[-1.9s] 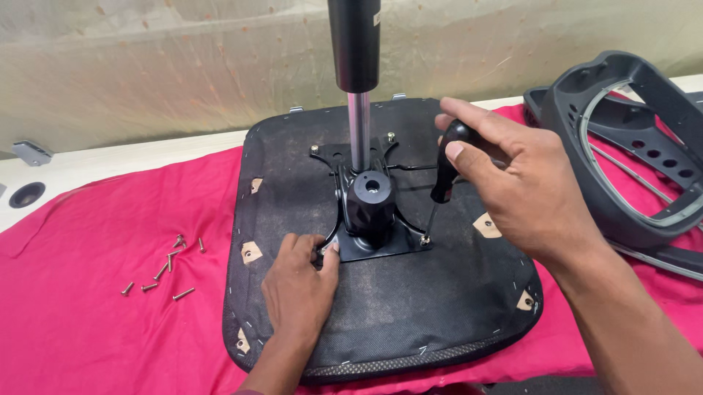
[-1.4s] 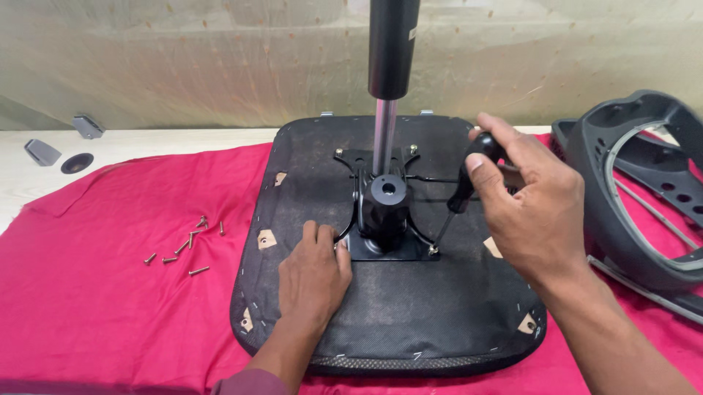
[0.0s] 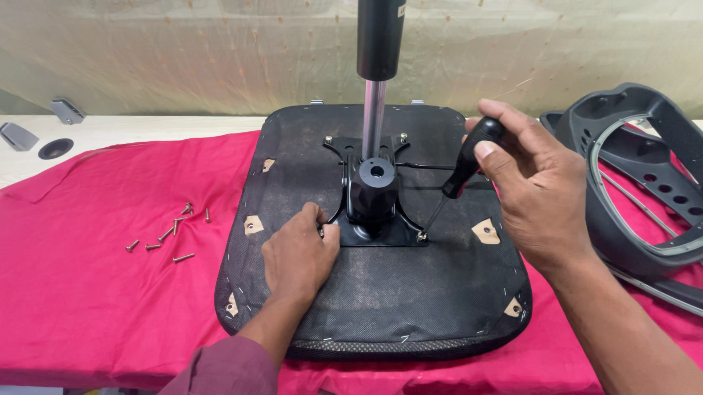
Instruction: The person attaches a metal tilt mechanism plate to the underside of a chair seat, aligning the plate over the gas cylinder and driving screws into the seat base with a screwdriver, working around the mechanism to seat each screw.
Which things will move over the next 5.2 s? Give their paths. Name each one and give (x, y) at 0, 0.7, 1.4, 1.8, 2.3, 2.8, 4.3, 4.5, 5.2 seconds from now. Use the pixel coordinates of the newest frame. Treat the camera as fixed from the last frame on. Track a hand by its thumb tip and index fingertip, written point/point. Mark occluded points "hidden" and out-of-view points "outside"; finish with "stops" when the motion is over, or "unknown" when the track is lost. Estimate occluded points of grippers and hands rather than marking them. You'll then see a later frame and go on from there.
right hand: (482, 152)/(483, 112) (432, 147)/(452, 114) (498, 144)/(481, 105) (475, 142)/(479, 108) (476, 135)/(479, 107) (481, 131)/(491, 101) (477, 160)/(480, 104) (449, 168)/(458, 123) (471, 145)/(464, 110)

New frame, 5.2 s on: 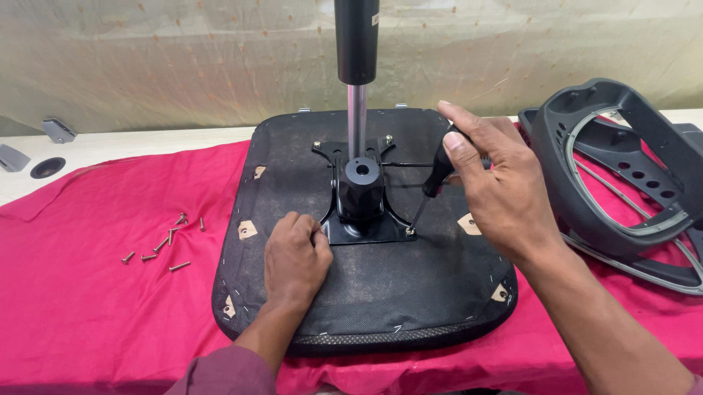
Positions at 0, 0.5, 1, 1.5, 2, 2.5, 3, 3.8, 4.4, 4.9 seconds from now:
left hand: (320, 231)/(316, 233) (328, 229)/(317, 236) (326, 225)/(312, 235) (324, 230)/(314, 228) (323, 232)/(309, 235) (323, 234)/(304, 246) (325, 235)/(308, 240) stops
right hand: (450, 141)/(443, 109) (457, 143)/(459, 103) (466, 149)/(464, 103) (468, 147)/(456, 107) (463, 147)/(455, 107) (466, 146)/(451, 111) (455, 153)/(443, 114) (433, 159)/(437, 130) (442, 149)/(447, 119) (444, 150)/(449, 119)

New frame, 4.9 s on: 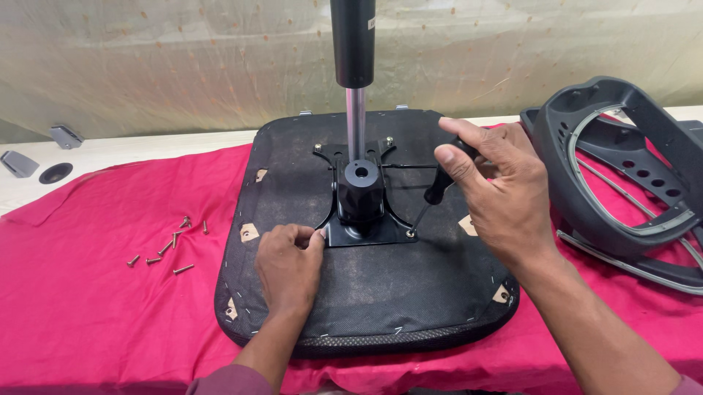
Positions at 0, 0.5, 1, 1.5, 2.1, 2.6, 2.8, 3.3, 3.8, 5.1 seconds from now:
right hand: (443, 152)/(448, 121) (449, 153)/(456, 122) (444, 153)/(447, 127) (433, 158)/(443, 125) (433, 158)/(441, 123) (436, 153)/(444, 125) (447, 156)/(452, 114) (428, 154)/(435, 123) (422, 159)/(431, 127) (453, 149)/(444, 107)

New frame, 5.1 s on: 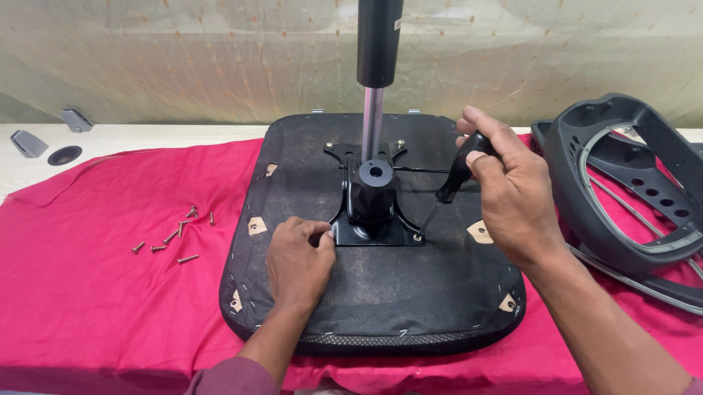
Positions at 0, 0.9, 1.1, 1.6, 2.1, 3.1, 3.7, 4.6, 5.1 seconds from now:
right hand: (471, 152)/(465, 110) (440, 157)/(448, 132) (471, 148)/(459, 114) (466, 148)/(460, 117) (463, 154)/(462, 119) (445, 164)/(453, 133) (439, 163)/(445, 129) (430, 165)/(428, 134) (437, 158)/(441, 126)

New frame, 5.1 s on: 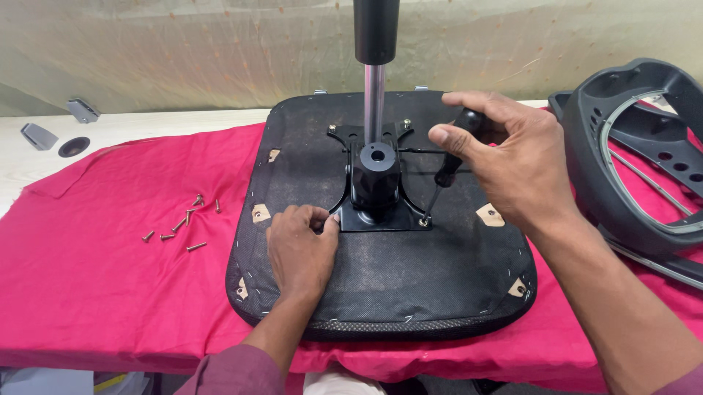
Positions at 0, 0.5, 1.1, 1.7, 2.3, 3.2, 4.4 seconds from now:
black-handled screwdriver: (448, 168) (449, 170) (440, 170) (334, 167) (309, 160) (304, 163) (293, 166)
left hand: (334, 220)/(325, 221) (335, 220)/(326, 222) (334, 220)/(326, 213) (329, 221)/(325, 204) (331, 222)/(325, 210) stops
right hand: (441, 139)/(446, 103) (451, 146)/(449, 113) (431, 160)/(440, 109) (331, 159)/(333, 104) (303, 147)/(293, 85) (279, 123)/(290, 88) (278, 139)/(276, 97)

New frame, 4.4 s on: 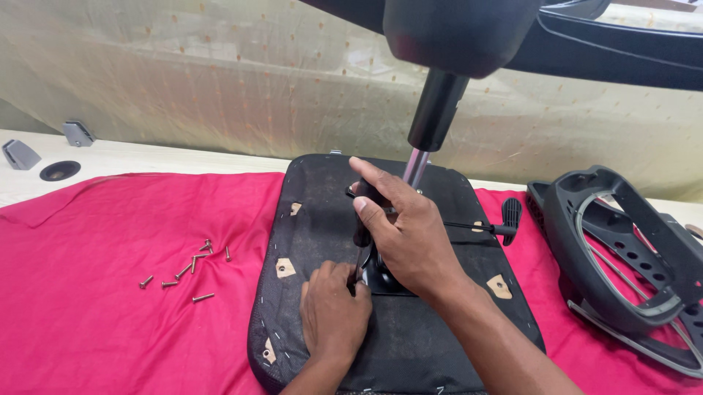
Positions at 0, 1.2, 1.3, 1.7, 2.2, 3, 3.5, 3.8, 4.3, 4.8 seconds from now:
right hand: (355, 202)/(352, 163) (358, 201)/(372, 175) (370, 186)/(376, 153) (365, 187)/(373, 160) (361, 184)/(362, 153) (354, 197)/(357, 167) (353, 203)/(366, 171) (355, 193)/(359, 160) (351, 193)/(353, 158) (354, 191)/(362, 165)

